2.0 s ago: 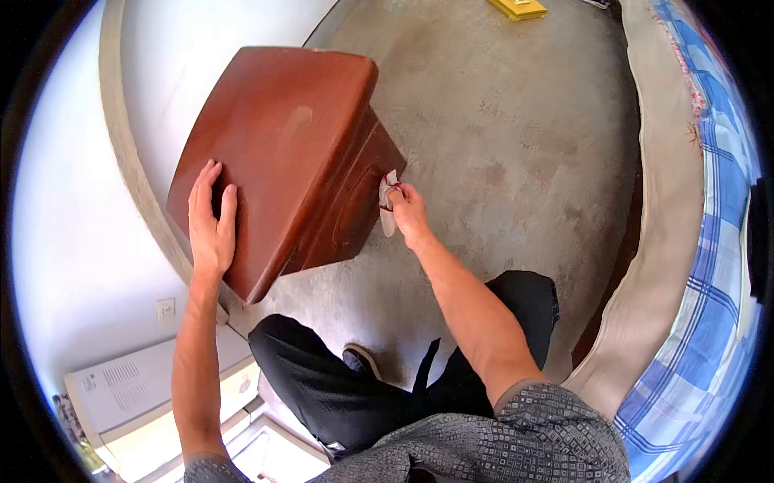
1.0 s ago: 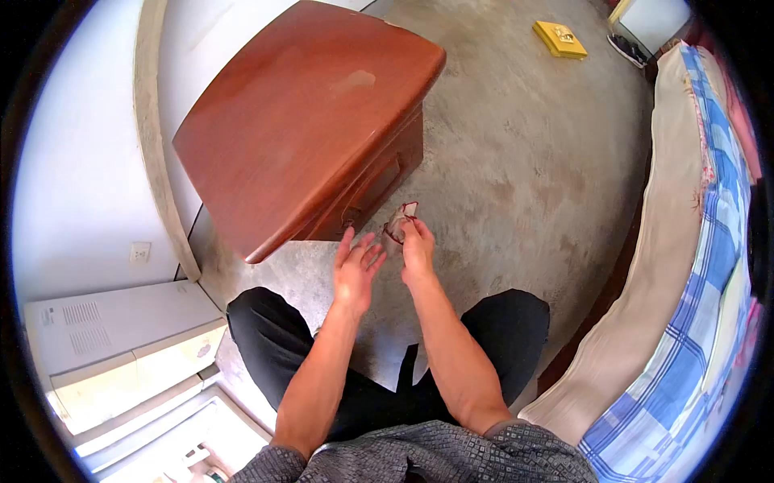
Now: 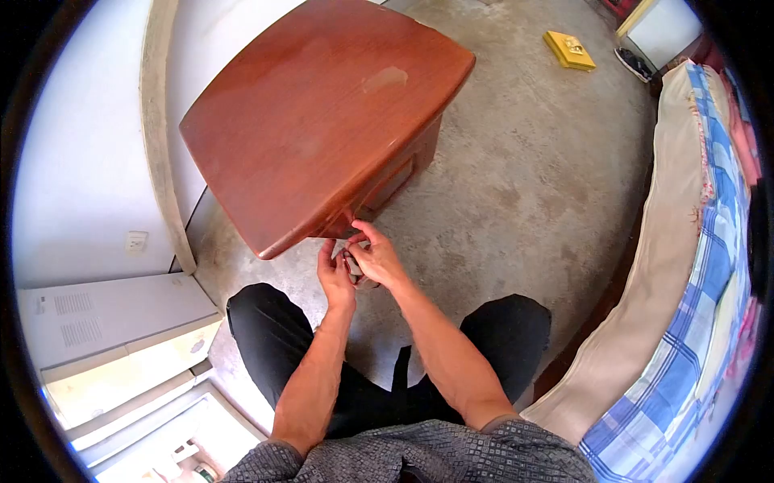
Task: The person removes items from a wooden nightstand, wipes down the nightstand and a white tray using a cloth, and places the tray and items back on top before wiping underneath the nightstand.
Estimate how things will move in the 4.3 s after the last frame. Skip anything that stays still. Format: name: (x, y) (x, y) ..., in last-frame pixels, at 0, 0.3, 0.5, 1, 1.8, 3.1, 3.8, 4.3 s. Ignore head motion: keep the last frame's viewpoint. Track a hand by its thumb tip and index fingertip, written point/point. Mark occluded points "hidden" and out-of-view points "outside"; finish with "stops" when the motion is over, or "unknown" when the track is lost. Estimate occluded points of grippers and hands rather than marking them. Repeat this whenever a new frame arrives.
gray cloth with red trim: (356, 266) (387, 283) (427, 272) (434, 160) (430, 146) (304, 249) (390, 266) (401, 207)
wooden nightstand door: (389, 187) (394, 202) (404, 203) (431, 219) (430, 217) (447, 201) (441, 199) (409, 185)
left hand: (342, 252)/(330, 239) (372, 264)/(366, 246) (390, 270)/(378, 252) (424, 288)/(416, 263) (435, 282)/(423, 261) (450, 294)/(443, 259) (447, 292)/(433, 265) (377, 264)/(378, 250)
right hand: (351, 246)/(353, 224) (379, 259)/(381, 244) (432, 230)/(428, 239) (438, 157)/(447, 151) (427, 148)/(440, 138) (314, 238)/(331, 221) (394, 272)/(395, 252) (396, 213)/(405, 198)

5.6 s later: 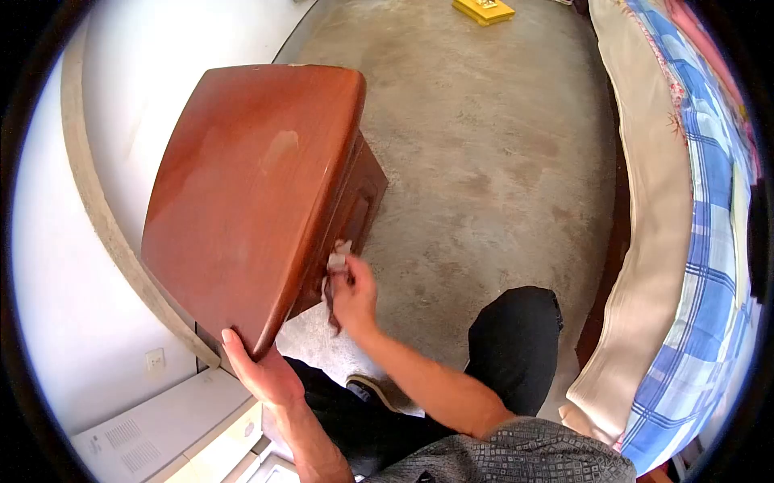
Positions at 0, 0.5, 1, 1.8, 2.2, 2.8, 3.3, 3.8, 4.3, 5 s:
reddish-brown wooden nightstand: (260, 203) (255, 203) (262, 213) (271, 260) (271, 255) (263, 268) (277, 250) (275, 250) (274, 251) (261, 254)
gray cloth with red trim: (335, 275) (383, 166) (370, 158) (303, 190) (305, 193) (253, 190) (329, 248) (376, 235) (375, 237) (353, 300)
left hand: (220, 337)/(229, 312) (217, 338)/(225, 312) (204, 353)/(215, 326) (245, 324)/(219, 288) stops
right hand: (338, 273)/(340, 253) (385, 165)/(384, 157) (379, 165)/(373, 164) (320, 212)/(315, 184) (318, 223)/(309, 192) (281, 207)/(262, 170) (344, 288)/(327, 252) (370, 239)/(369, 235) (372, 244)/(370, 239) (360, 340)/(350, 306)

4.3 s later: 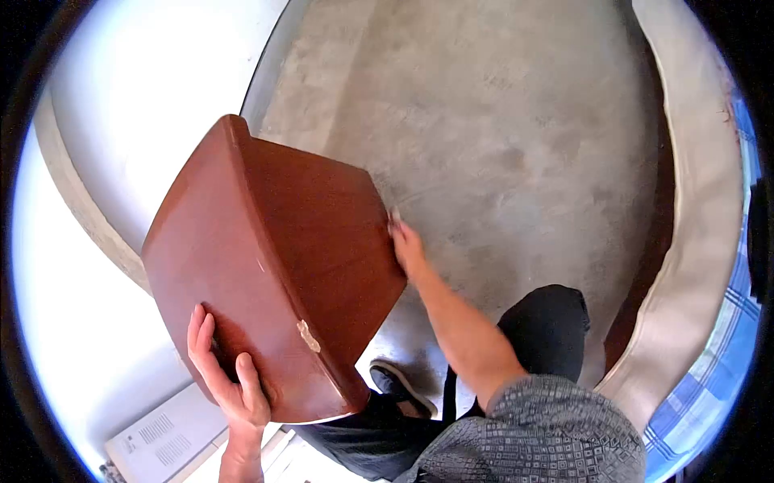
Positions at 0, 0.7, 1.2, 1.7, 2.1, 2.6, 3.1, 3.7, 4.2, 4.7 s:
reddish-brown wooden nightstand: (269, 266) (246, 283) (214, 220) (209, 165) (173, 227) (156, 249) (183, 216) (186, 214) (189, 207) (203, 190)
gray cloth with red trim: (394, 221) (353, 323) (388, 169) (230, 67) (187, 200) (217, 268) (148, 244) (148, 263) (149, 216) (155, 165)
left hand: (234, 354)/(205, 317) (332, 433)/(301, 387) (339, 177)/(273, 103) (174, 232)/(160, 216) (157, 270)/(142, 257) (220, 285)/(213, 262) (140, 250)/(135, 249) (162, 275)/(152, 272) (151, 229)/(149, 220) (158, 181)/(157, 170)
right hand: (390, 229)/(389, 222) (361, 365)/(349, 330) (395, 137)/(382, 113) (247, 64)/(233, 51) (217, 222)/(197, 203) (162, 252)/(147, 232) (187, 216)/(177, 198) (189, 214)/(182, 199) (167, 177)/(176, 164) (166, 73)/(180, 85)

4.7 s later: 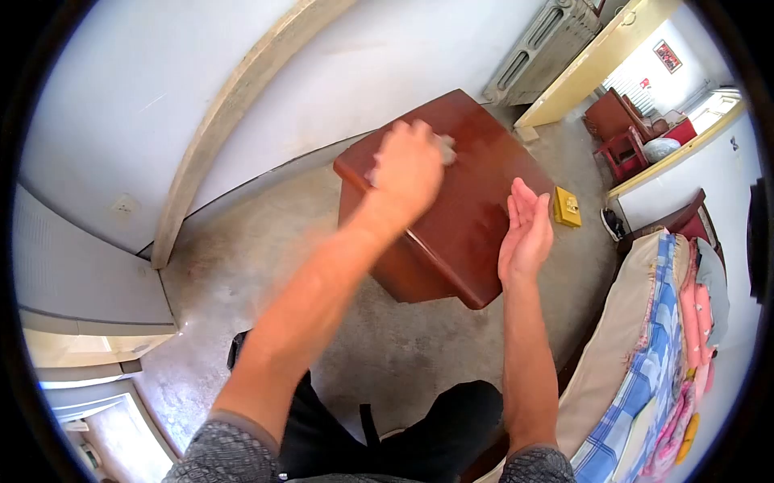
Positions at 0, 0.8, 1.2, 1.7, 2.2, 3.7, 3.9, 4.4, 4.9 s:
reddish-brown wooden nightstand: (447, 205) (437, 204) (433, 208) (431, 211) (433, 212) (439, 216) (440, 222) (434, 217) (431, 219)
gray cloth with red trim: (440, 150) (374, 223) (341, 188) (407, 293) (374, 264) (352, 199) (352, 187) (372, 267) (385, 289)
left hand: (429, 155)/(429, 148) (402, 244)/(392, 233) (355, 195)/(351, 190) (417, 302)/(408, 294) (374, 261)/(371, 262) (364, 217)/(356, 203) (361, 207)/(351, 192) (379, 274)/(369, 265) (386, 294)/(377, 284)
right hand: (549, 198)/(523, 183) (533, 194)/(508, 186) (523, 192)/(501, 188) (514, 191)/(493, 191) (511, 199)/(494, 196) (504, 202)/(493, 201) stops

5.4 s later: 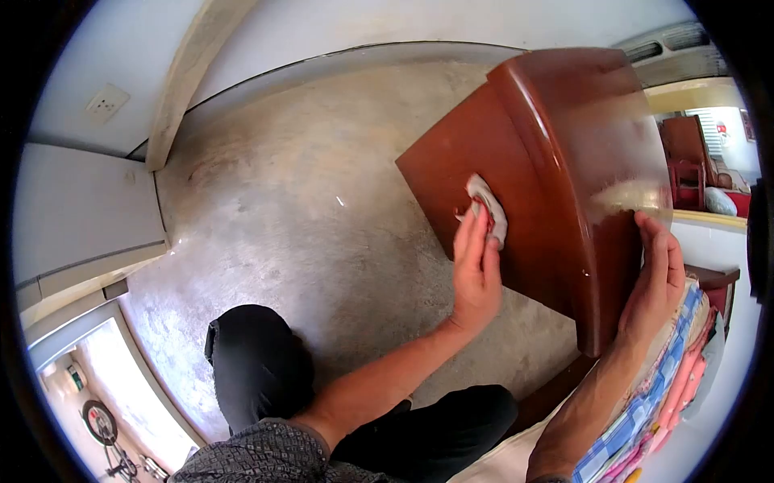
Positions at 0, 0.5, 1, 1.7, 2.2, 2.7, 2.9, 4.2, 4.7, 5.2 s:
reddish-brown wooden nightstand: (544, 187) (548, 184) (546, 189) (552, 181) (570, 167) (570, 167) (570, 175) (553, 198) stops
gray cloth with red trim: (486, 208) (438, 156) (460, 251) (527, 311) (546, 359) (576, 311) (497, 268) (560, 246) (480, 265) (557, 259)
left hand: (492, 241)/(482, 209) (445, 180)/(432, 152) (474, 269)/(463, 246) (534, 320)/(530, 299) (537, 385)/(540, 352) (664, 312)/(685, 275) (622, 308)/(651, 274) (598, 363)/(632, 286) unknown
right hand: (661, 237)/(650, 222) (659, 233)/(648, 221) (654, 230)/(641, 219) (654, 230)/(644, 218) (567, 381)/(583, 352) (583, 324)/(586, 299) (505, 268)/(500, 253) (560, 256)/(556, 250) (479, 269)/(477, 267) (555, 267)/(558, 260)

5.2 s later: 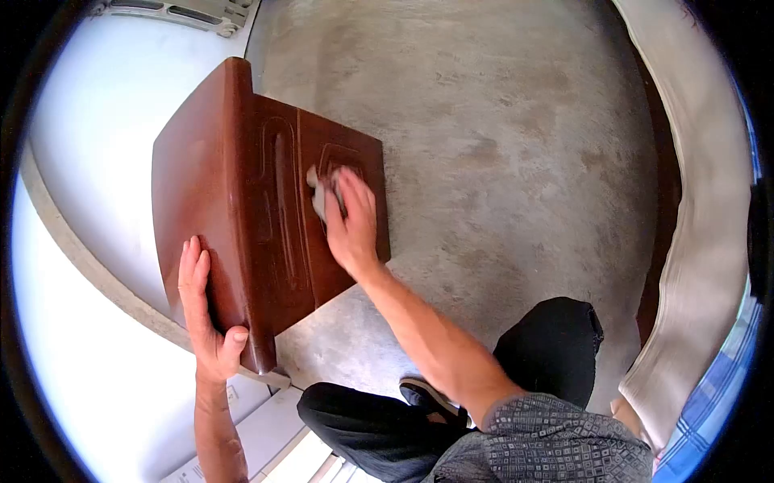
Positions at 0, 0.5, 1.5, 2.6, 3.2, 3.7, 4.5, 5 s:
gray cloth with red trim: (322, 193) (265, 130) (278, 281) (383, 195) (389, 254) (342, 237) (369, 230) (356, 254)
right hand: (330, 197)/(337, 179) (277, 131)/(280, 120) (290, 288)/(287, 262) (384, 197)/(381, 201) (389, 256)/(385, 250) (346, 256)/(347, 243) (373, 246)/(370, 235) (367, 266)/(359, 255)

